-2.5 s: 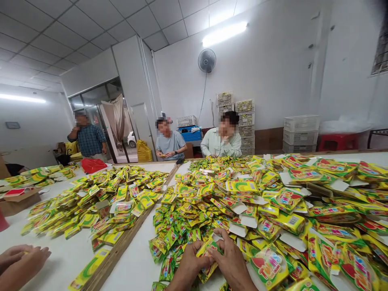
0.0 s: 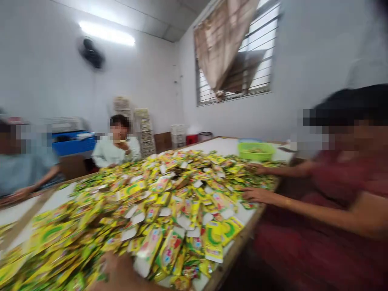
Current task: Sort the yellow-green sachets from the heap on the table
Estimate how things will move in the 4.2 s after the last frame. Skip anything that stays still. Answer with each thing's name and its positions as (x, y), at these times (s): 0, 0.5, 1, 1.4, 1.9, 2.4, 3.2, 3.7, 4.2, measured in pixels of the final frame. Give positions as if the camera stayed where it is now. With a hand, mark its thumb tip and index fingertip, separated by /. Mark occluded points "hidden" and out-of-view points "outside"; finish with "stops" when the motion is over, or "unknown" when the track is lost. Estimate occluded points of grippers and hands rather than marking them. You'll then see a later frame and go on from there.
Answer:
yellow-green carton: hidden hidden outside (89, 287) hidden hidden hidden hidden hidden
yellow-green carton: hidden hidden hidden hidden hidden (117, 231) (78, 274) (88, 271) (87, 275)

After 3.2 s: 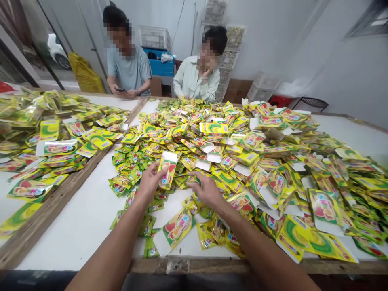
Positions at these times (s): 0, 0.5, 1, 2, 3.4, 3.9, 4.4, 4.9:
yellow-green carton: (167, 170) (174, 173) (174, 176) (175, 193) hidden hidden (177, 177) (173, 194)
small yellow-green sachet: hidden (191, 178) (191, 179) (187, 176) hidden hidden hidden (207, 175)
left hand: (169, 167)/(168, 164) (191, 177)/(190, 180) (192, 182)/(186, 179) (189, 179)/(180, 175) unknown
right hand: (188, 182)/(186, 176) (193, 177)/(190, 170) (191, 176)/(192, 175) (189, 180)/(192, 182) unknown

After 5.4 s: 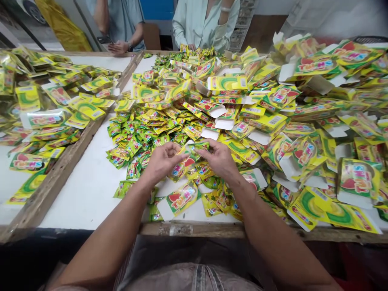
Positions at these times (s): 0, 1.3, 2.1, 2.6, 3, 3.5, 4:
yellow-green carton: (181, 167) (181, 157) (180, 176) (177, 173) (182, 171) (184, 166) hidden
small yellow-green sachet: hidden (211, 139) (197, 164) (195, 158) (196, 153) hidden hidden
left hand: (191, 157)/(182, 156) (182, 150)/(180, 148) (192, 166)/(190, 165) (189, 162)/(187, 160) (190, 160)/(190, 159) (192, 164)/(190, 163) (106, 133)/(94, 135)
right hand: (196, 150)/(196, 149) (214, 142)/(213, 138) (199, 159)/(193, 160) (195, 162)/(200, 147) (195, 159)/(199, 143) (192, 157)/(195, 141) (205, 182)/(202, 176)

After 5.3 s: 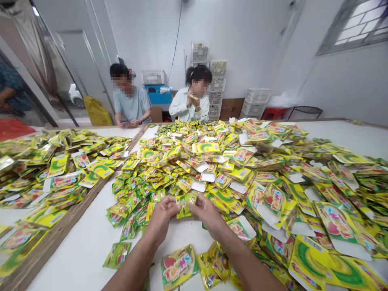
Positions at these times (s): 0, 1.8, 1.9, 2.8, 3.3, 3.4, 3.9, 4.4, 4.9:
yellow-green carton: hidden (206, 158) (199, 162) (176, 209) (180, 215) (180, 215) (177, 213) (180, 218) (95, 186)
small yellow-green sachet: (186, 205) (189, 204) (194, 199) (195, 199) (193, 201) (193, 200) (191, 201) hidden hidden
left hand: (186, 205)/(177, 203) (210, 161)/(198, 149) (203, 157)/(190, 149) (181, 204)/(178, 204) (184, 208)/(180, 206) (183, 207)/(180, 205) (181, 204)/(181, 202) (184, 207)/(185, 206) (107, 187)/(100, 192)
right hand: (187, 202)/(187, 199) (188, 207)/(186, 204) (194, 200)/(192, 195) (195, 196)/(194, 192) (192, 200)/(194, 200) (191, 200)/(194, 201) (192, 200)/(193, 199) (181, 211)/(185, 196) (188, 192)/(180, 182)

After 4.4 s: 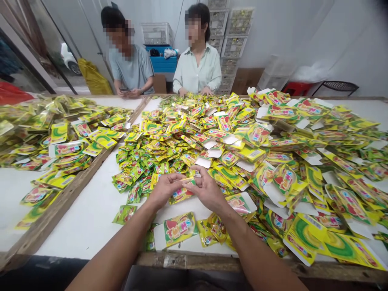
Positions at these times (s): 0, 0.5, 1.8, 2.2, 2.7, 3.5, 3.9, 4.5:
yellow-green carton: (182, 191) (94, 155) hidden hidden hidden hidden hidden hidden
small yellow-green sachet: hidden hidden (184, 175) (185, 180) (183, 179) (187, 178) (194, 180) (193, 185)
left hand: (187, 182)/(188, 181) (107, 157)/(100, 161) (185, 179)/(176, 175) (183, 181)/(177, 177) (179, 178)/(177, 175) (188, 182)/(181, 181) (189, 197)/(184, 186) (186, 192)/(182, 176)
right hand: (184, 185)/(188, 171) (191, 168)/(184, 157) (188, 175)/(189, 176) (186, 177)/(191, 178) (186, 180)/(192, 179) (187, 179)/(190, 175) (196, 176)/(199, 176) (191, 180)/(193, 180)

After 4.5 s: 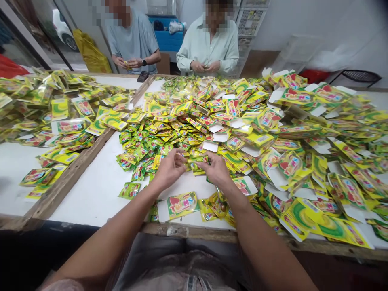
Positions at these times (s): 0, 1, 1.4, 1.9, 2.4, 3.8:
yellow-green carton: (180, 205) (183, 153) (185, 172) (184, 166) (185, 166) hidden
small yellow-green sachet: (198, 166) (213, 152) (200, 159) (202, 159) hidden hidden
left hand: (191, 171)/(188, 157) (175, 144)/(173, 147) (189, 171)/(188, 163) (186, 161)/(185, 155) (186, 162)/(184, 158) (168, 147)/(162, 136)
right hand: (196, 161)/(198, 161) (214, 147)/(217, 145) (198, 155)/(201, 153) (201, 154)/(204, 153) (200, 161)/(199, 155) (220, 159)/(215, 155)

